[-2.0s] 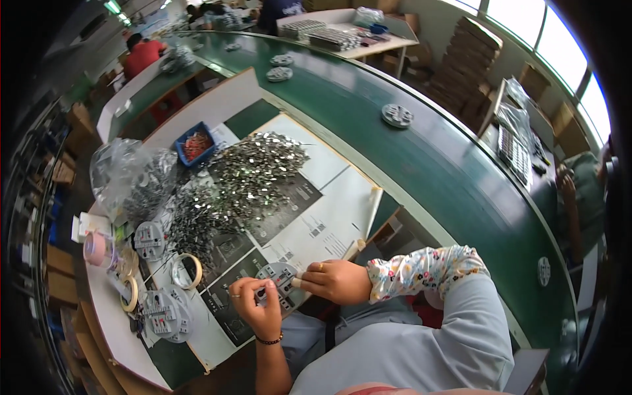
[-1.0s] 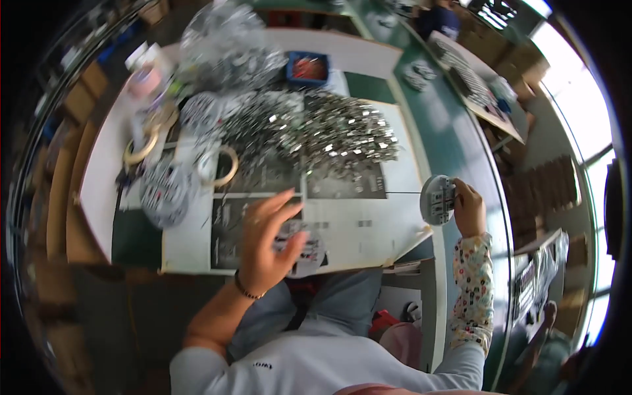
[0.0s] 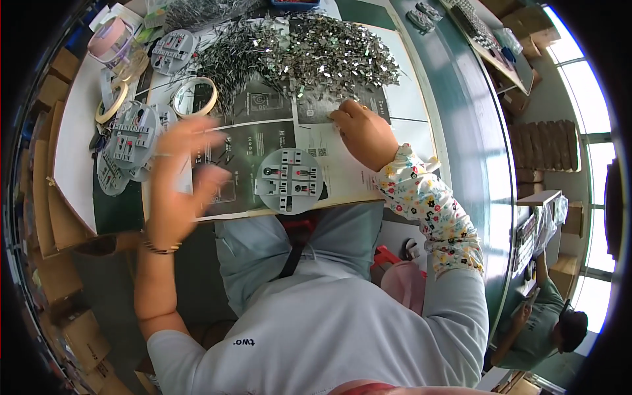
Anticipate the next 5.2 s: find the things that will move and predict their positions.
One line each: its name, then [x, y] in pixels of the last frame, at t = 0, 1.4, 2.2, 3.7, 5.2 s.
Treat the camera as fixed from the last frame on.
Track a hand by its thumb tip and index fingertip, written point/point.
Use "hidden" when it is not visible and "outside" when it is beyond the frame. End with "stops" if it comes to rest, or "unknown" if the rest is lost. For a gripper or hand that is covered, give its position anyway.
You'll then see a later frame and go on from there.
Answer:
round gray plastic disc assembly: [289, 181] [289, 181] [289, 181] [303, 172] [295, 170]
left hand: [214, 173]/[210, 141] [272, 167]/[283, 152] [288, 179]/[289, 175] [305, 177]/[301, 173] [305, 190]/[304, 180]
right hand: [341, 123]/[336, 114] [357, 156]/[352, 149] [357, 172]/[351, 161] [324, 168]/[320, 164] [335, 201]/[322, 176]

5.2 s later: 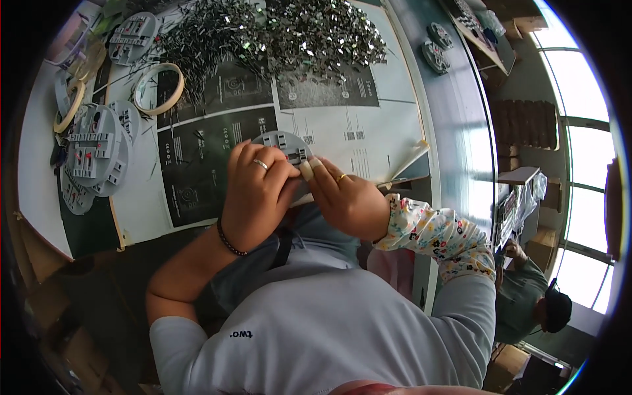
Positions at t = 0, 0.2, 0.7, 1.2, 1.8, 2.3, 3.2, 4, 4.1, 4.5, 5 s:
round gray plastic disc assembly: [280, 164] [286, 169] [279, 171] [277, 168] [274, 171] [282, 181] [521, 239] stops
round gray plastic disc assembly: [434, 56] [434, 56] [434, 56] [434, 56] [434, 56] [434, 56] [446, 106] [72, 185] [73, 181] [73, 191] [73, 191]
round gray plastic disc assembly: [440, 36] [440, 36] [440, 36] [440, 36] [440, 36] [440, 36] [440, 36] [459, 88] [456, 89] [457, 108] [277, 162]
thin metal pick tool: hidden hidden [314, 165] [307, 166] [312, 181] hidden hidden hidden hidden hidden hidden
left hand: [291, 183]/[290, 173] [287, 180]/[291, 158] [290, 201]/[302, 172] [293, 204]/[300, 170] [293, 202]/[303, 173] [291, 201]/[286, 173] [394, 194]/[399, 177] [58, 193]/[55, 189] [63, 194]/[54, 193] [217, 111]/[221, 81] [264, 150]/[258, 121]
right hand: [324, 192]/[309, 166] [336, 169]/[324, 150] [369, 105]/[348, 147] [350, 114]/[338, 159] [376, 165]/[367, 195] [402, 135]/[365, 127] [456, 128]/[458, 119] [469, 101]/[469, 88] [468, 100]/[468, 87] [455, 115]/[458, 113] [330, 85]/[320, 74]

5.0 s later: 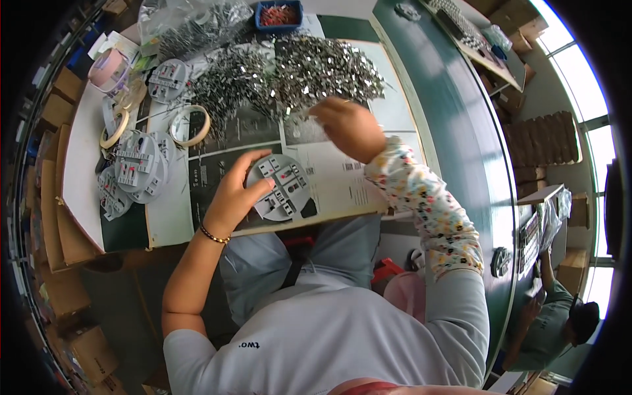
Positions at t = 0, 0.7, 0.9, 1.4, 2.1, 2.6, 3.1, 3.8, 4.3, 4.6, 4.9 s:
round gray plastic disc assembly: [278, 187] [286, 185] [286, 185] [286, 185] [292, 189] [291, 188] [290, 187] [289, 191] stops
left hand: [272, 178]/[269, 155] [294, 130]/[299, 127] [299, 140]/[301, 141] [286, 175]/[287, 174] [299, 200]/[294, 196] [301, 200]/[294, 199] [300, 199]/[296, 196] [303, 224]/[305, 199] [264, 124]/[259, 119] [247, 119]/[245, 116] [241, 132]/[243, 123]
right hand: [328, 122]/[318, 113] [315, 137]/[311, 124] [316, 149]/[312, 134] [328, 188]/[319, 173] [327, 214]/[317, 202] [329, 206]/[322, 192] [328, 202]/[321, 194] [335, 215]/[317, 192] [336, 213]/[316, 188] [352, 170]/[336, 155] [305, 119]/[300, 116]

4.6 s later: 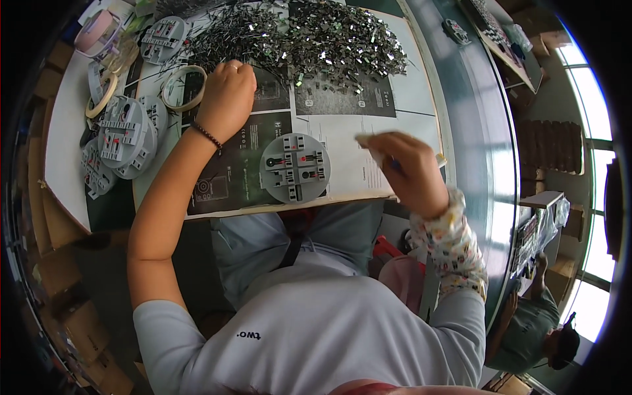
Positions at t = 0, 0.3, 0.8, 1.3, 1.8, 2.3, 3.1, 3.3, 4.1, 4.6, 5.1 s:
left hand: [251, 82]/[249, 79] [244, 97]/[247, 87] [280, 128]/[278, 124] [290, 172]/[292, 166] [294, 172]/[295, 168] [299, 170]/[301, 165] [300, 170]/[302, 165] [302, 171]/[301, 166] [303, 171]/[304, 165] [301, 201]/[305, 182] [304, 207]/[304, 188]
right hand: [370, 150]/[354, 131] [318, 87]/[313, 83] [345, 112]/[339, 107] [360, 167]/[354, 160] [355, 170]/[350, 164] [330, 170]/[326, 163] [332, 172]/[322, 167] [328, 165]/[321, 163] [332, 174]/[324, 164] [332, 190]/[323, 176] [332, 205]/[322, 173]

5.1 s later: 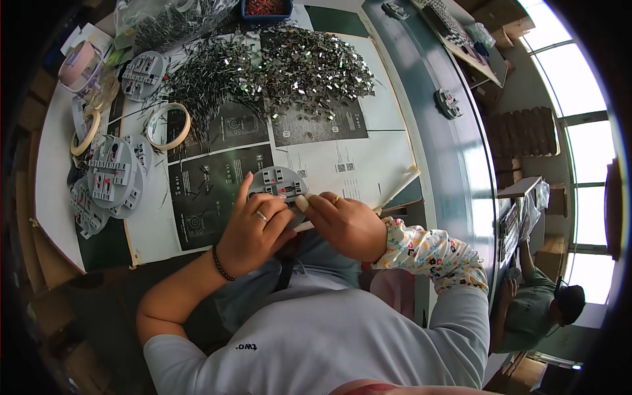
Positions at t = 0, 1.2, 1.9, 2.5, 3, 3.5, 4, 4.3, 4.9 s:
round gray plastic disc assembly: [278, 197] [280, 197] [279, 196] [279, 196] [280, 196] [486, 182] [484, 205] [479, 237] [479, 237]
round gray plastic disc assembly: [448, 103] [448, 103] [448, 103] [448, 103] [448, 103] [448, 103] [460, 157] [358, 180] [292, 185]
left hand: [291, 233]/[290, 215] [289, 229]/[306, 206] [292, 229]/[302, 202] [292, 231]/[297, 201] [289, 229]/[291, 192] [323, 205]/[327, 169] [334, 210]/[343, 197] [311, 166]/[311, 146] [270, 197]/[267, 176]
right hand: [318, 228]/[305, 199] [347, 144]/[332, 184] [352, 161]/[337, 192] [330, 216]/[353, 211] [335, 195]/[331, 198] [484, 195]/[486, 187] [468, 156]/[470, 163] [380, 146]/[363, 136] [311, 154]/[297, 136]

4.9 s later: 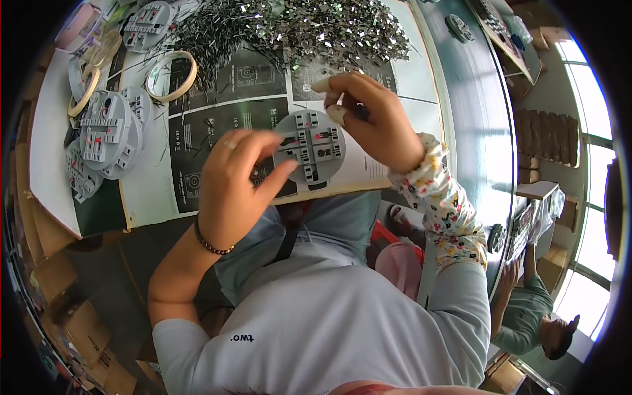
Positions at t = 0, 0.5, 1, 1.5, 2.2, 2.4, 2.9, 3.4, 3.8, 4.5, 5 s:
round gray plastic disc assembly: [308, 146] [308, 146] [310, 144] [301, 149] [299, 156] [299, 156] [301, 156] [302, 155] [301, 156] [293, 158] [294, 161]
left hand: [282, 158]/[280, 134] [313, 176]/[323, 164] [318, 158]/[328, 152] [306, 165]/[308, 159] [305, 168]/[306, 165] [306, 169]/[307, 166] [309, 169]/[305, 166] [308, 170]/[307, 164] [307, 171]/[308, 161] [301, 198]/[310, 171] [246, 95]/[246, 87]
right hand: [334, 113]/[320, 91] [349, 174]/[341, 160] [344, 190]/[334, 176] [332, 202]/[324, 188] [344, 177]/[338, 164] [344, 174]/[337, 161] [343, 180]/[338, 162] [343, 175]/[336, 162] [336, 177]/[330, 165] [345, 197]/[326, 172] [335, 67]/[327, 58]

